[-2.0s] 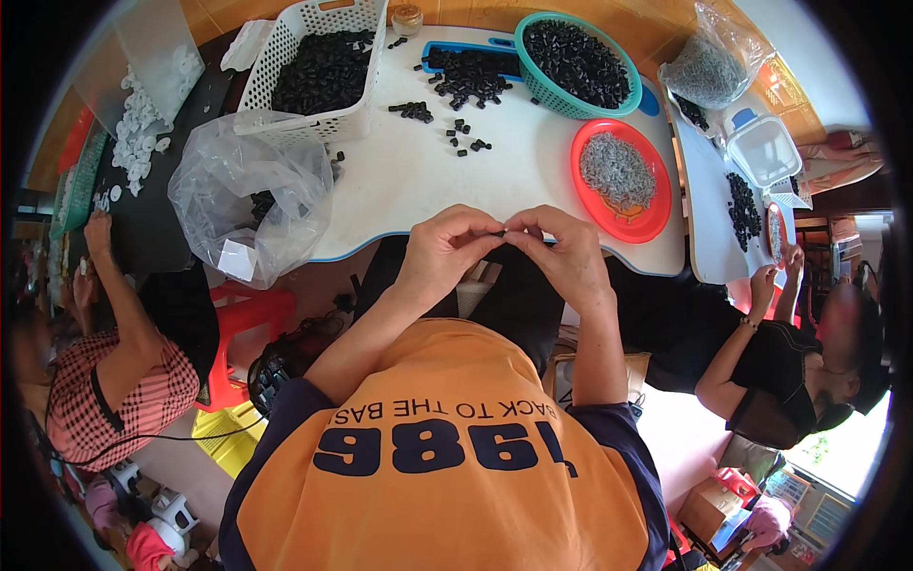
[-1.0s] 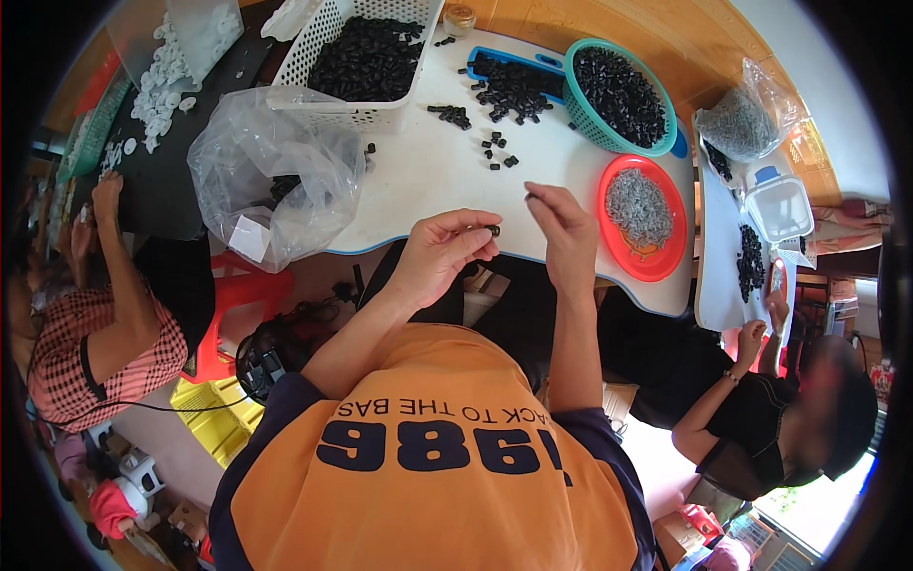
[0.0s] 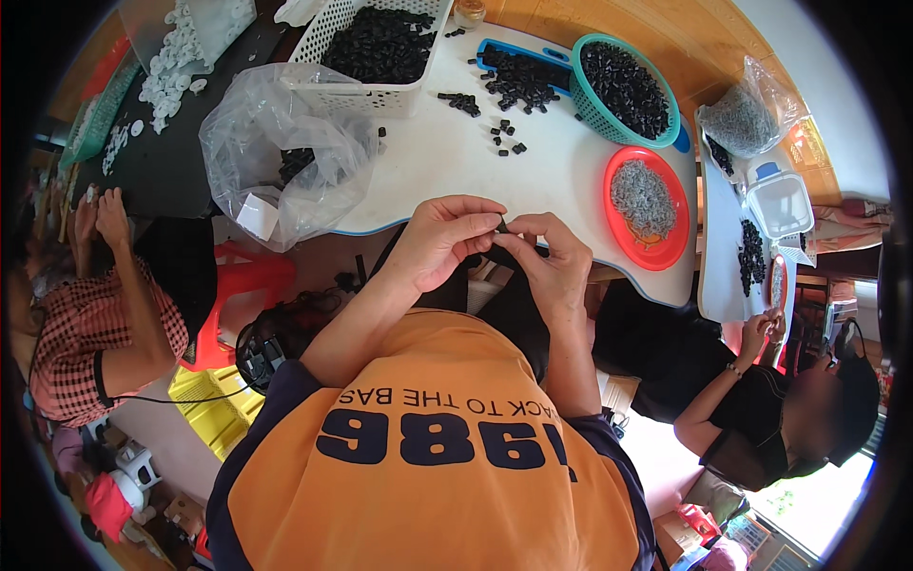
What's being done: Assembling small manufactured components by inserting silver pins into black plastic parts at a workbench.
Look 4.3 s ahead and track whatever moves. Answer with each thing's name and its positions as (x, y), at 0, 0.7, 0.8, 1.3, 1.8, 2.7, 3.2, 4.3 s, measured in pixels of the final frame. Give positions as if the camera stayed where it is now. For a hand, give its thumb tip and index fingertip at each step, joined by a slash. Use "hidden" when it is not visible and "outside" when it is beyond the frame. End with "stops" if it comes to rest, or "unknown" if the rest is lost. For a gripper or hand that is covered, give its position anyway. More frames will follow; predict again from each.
black plastic housing: (499, 226) (506, 235) (507, 235) (506, 243) (501, 232) hidden hidden hidden
black plastic housing: (516, 150) (516, 150) (516, 150) (516, 150) (516, 150) (526, 205) (510, 229) (523, 235)
left hand: (487, 219)/(498, 208) (491, 238)/(492, 226) (491, 239)/(495, 228) (491, 235)/(492, 234) (481, 223)/(491, 223) (508, 196)/(517, 197) (499, 226)/(509, 221) (508, 234)/(519, 223)
right hand: (503, 240)/(510, 223) (500, 255)/(501, 225) (500, 254)/(501, 226) (496, 256)/(497, 230) (497, 244)/(497, 210) (522, 215)/(532, 186) (632, 223)/(632, 213) (614, 231)/(612, 221)

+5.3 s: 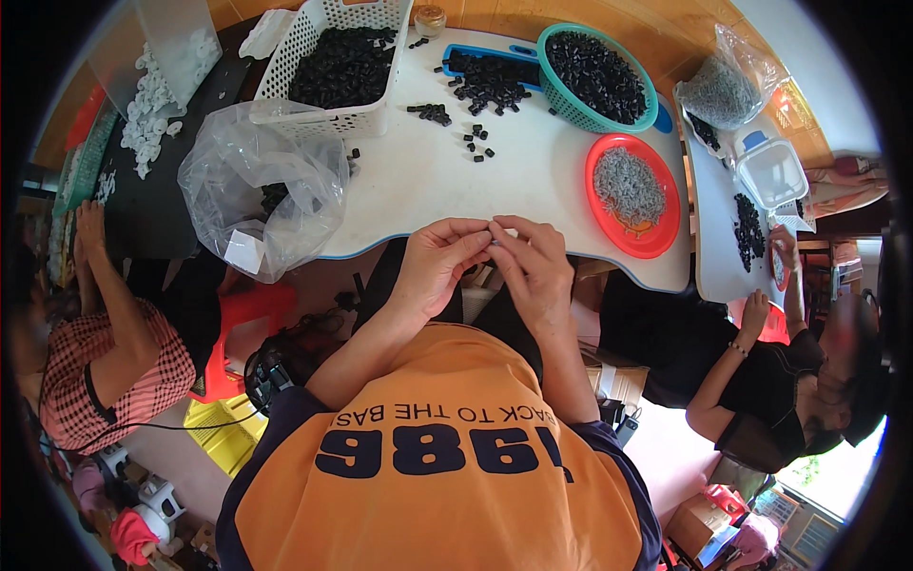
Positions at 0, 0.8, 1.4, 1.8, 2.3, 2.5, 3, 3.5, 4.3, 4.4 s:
black plastic housing: (491, 237) (435, 217) (455, 230) (462, 234) (460, 244) (470, 252) (477, 251) (473, 253) hidden hidden
silver pin: (494, 236) (443, 216) hidden hidden hidden hidden hidden hidden hidden hidden
black plastic insert: (471, 147) (486, 147) (472, 229) (474, 229) (470, 242) (479, 245) (487, 246) hidden hidden hidden
left hand: (477, 236)/(484, 225) (431, 225)/(435, 212) (443, 231)/(452, 215) (452, 238)/(458, 221) (456, 241)/(464, 222) (464, 246)/(468, 235) (464, 253)/(470, 248) (462, 248)/(473, 244) (440, 153)/(447, 147) (449, 162)/(453, 155)
right hand: (496, 247)/(495, 226) (476, 152)/(481, 146) (478, 236)/(475, 218) (481, 239)/(482, 224) (467, 258)/(468, 226) (473, 262)/(467, 231) (475, 260)/(471, 234) (466, 262)/(466, 241) (487, 173)/(487, 161) (486, 175)/(487, 164)

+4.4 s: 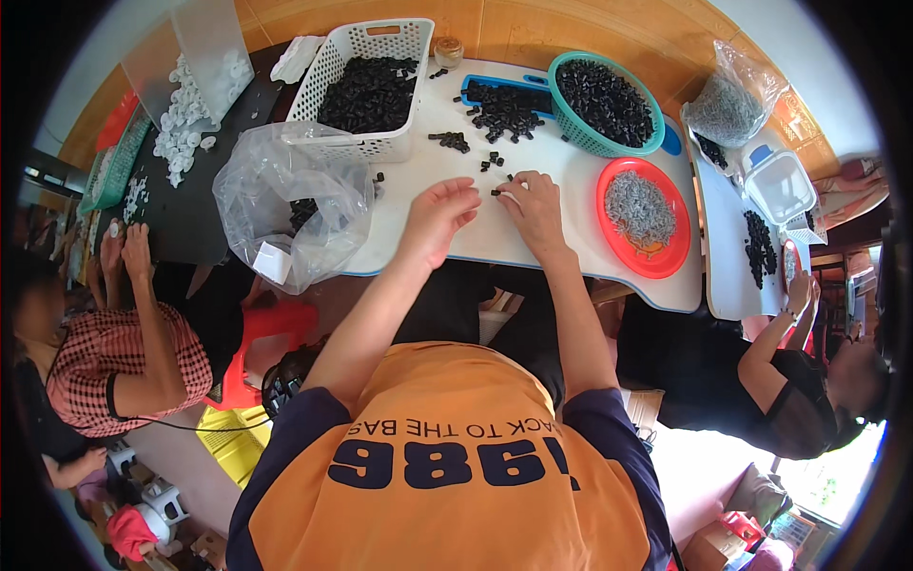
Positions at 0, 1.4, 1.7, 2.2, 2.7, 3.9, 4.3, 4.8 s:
black plastic housing: (496, 191) (528, 259) (524, 266) (506, 277) (467, 255) (450, 227) (455, 236) (454, 234)
silver pin: hidden (565, 262) (531, 265) (507, 277) (468, 255) (452, 227) hidden hidden
black plastic insert: hidden hidden hidden hidden hidden (481, 213) (459, 234) (457, 234)
left hand: (467, 186)/(471, 180) (516, 262)/(522, 253) (510, 269)/(517, 256) (494, 276)/(503, 268) (454, 257)/(462, 248) (437, 232)/(444, 226) stops
right hand: (502, 200)/(503, 189) (570, 263)/(570, 257) (540, 276)/(542, 263) (514, 244)/(511, 235) (489, 177)/(488, 172) (486, 214)/(484, 210) (469, 235)/(465, 228) (461, 242)/(462, 231)

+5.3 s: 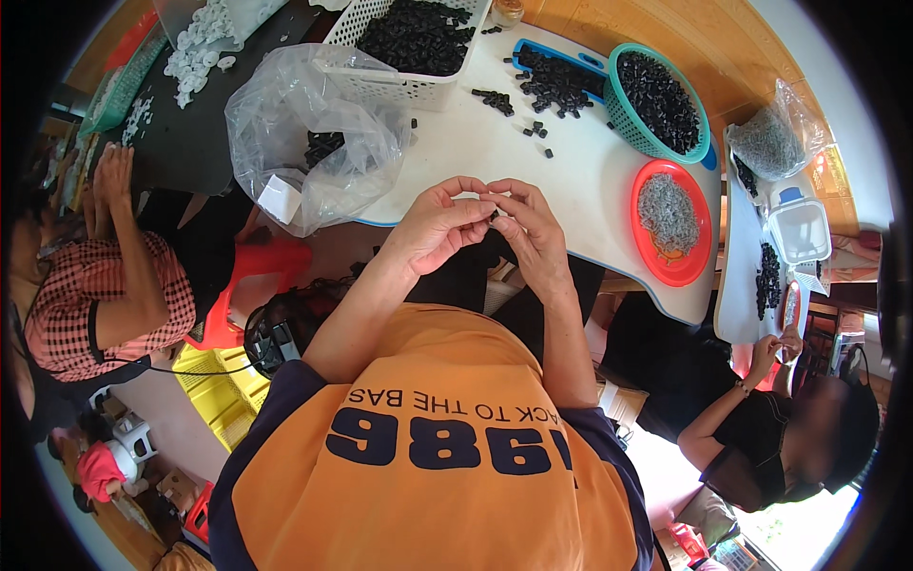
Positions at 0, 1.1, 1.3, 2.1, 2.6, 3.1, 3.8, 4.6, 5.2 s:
black plastic housing: (494, 214) (509, 220) (514, 222) (512, 219) (506, 219) (502, 234) (509, 236) (514, 242) (508, 230)
black plastic insert: (496, 216) (514, 220) (519, 224) (517, 222) (510, 222) (507, 236) (514, 237) (518, 243) (512, 230)
left hand: (481, 202)/(486, 188) (497, 226)/(503, 218) (500, 228)/(505, 220) (497, 212)/(509, 207) (492, 219)/(500, 207) (492, 227)/(499, 222) (496, 235)/(503, 230) (498, 233)/(508, 236) (490, 221)/(500, 223)
right hand: (492, 220)/(485, 196) (499, 237)/(502, 206) (503, 238)/(507, 207) (513, 230)/(524, 216) (511, 230)/(513, 222) (492, 250)/(495, 216) (500, 250)/(504, 218) (502, 258)/(502, 228) (515, 237)/(523, 229)

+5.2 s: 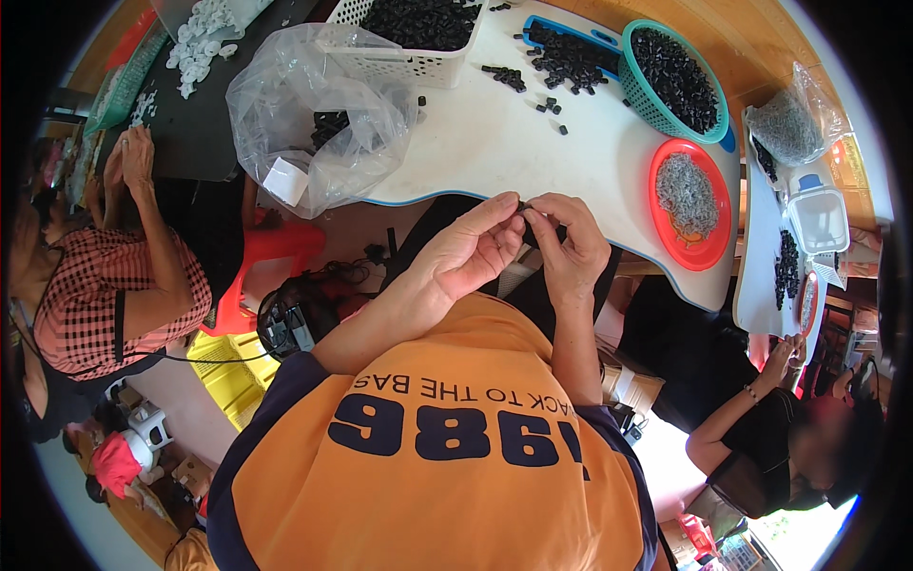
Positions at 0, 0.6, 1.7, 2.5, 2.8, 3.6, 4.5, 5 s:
black plastic housing: (521, 207) (514, 211) (523, 208) (513, 208) (520, 219) (529, 225) hidden hidden
black plastic insert: (525, 207) hidden (528, 209) (518, 211) (523, 221) (534, 227) hidden hidden
black plastic housing: (562, 130) (562, 130) (562, 130) (562, 130) (562, 130) (562, 130) (562, 130) (569, 160)
left hand: (502, 198)/(512, 200) (500, 198)/(507, 203) (506, 204)/(515, 201) (504, 210)/(514, 199) (508, 213)/(520, 209) (515, 225)/(520, 225) (444, 31)/(461, 28) (546, 164)/(551, 157)
right hand: (528, 214)/(536, 205) (520, 219)/(522, 202) (525, 217)/(538, 208) (515, 221)/(522, 206) (509, 236)/(514, 201) (519, 241)/(518, 214) (569, 146)/(576, 133) (563, 171)/(576, 153)

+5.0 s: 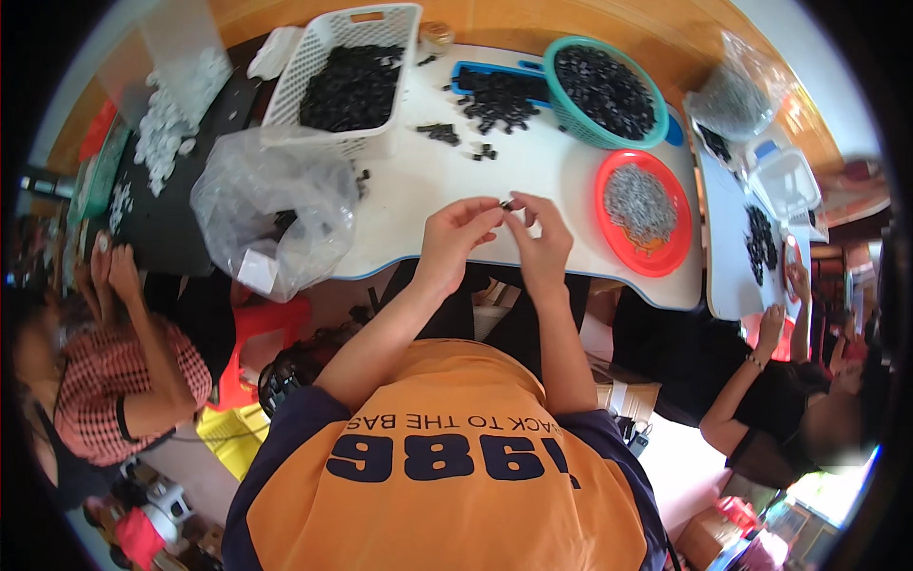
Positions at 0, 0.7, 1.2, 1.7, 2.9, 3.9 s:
black plastic housing: (508, 206) (499, 233) (493, 253) (516, 273) (453, 237) (473, 254)
silver pin: hidden hidden hidden (554, 261) (456, 238) hidden
black plastic insert: hidden hidden hidden hidden (489, 153) (482, 252)
left hand: (487, 214)/(492, 205) (482, 247)/(492, 236) (490, 261)/(491, 247) (512, 287)/(513, 266) (455, 251)/(453, 234) (462, 260)/(468, 243)
right hand: (505, 217)/(513, 197) (626, 229)/(628, 223) (627, 231)/(628, 223) (564, 264)/(561, 251) (492, 159)/(491, 149) (487, 262)/(484, 246)

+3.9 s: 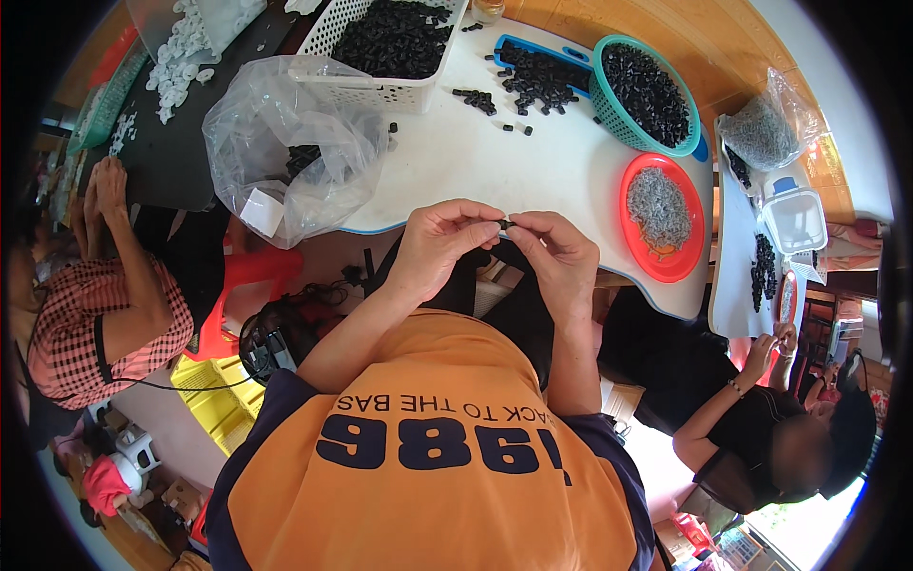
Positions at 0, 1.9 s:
black plastic housing: (502, 224) (505, 251)
black plastic insert: (509, 224) (511, 254)
left hand: (489, 229)/(498, 213) (492, 241)/(500, 243)
right hand: (513, 235)/(513, 219) (491, 264)/(492, 235)

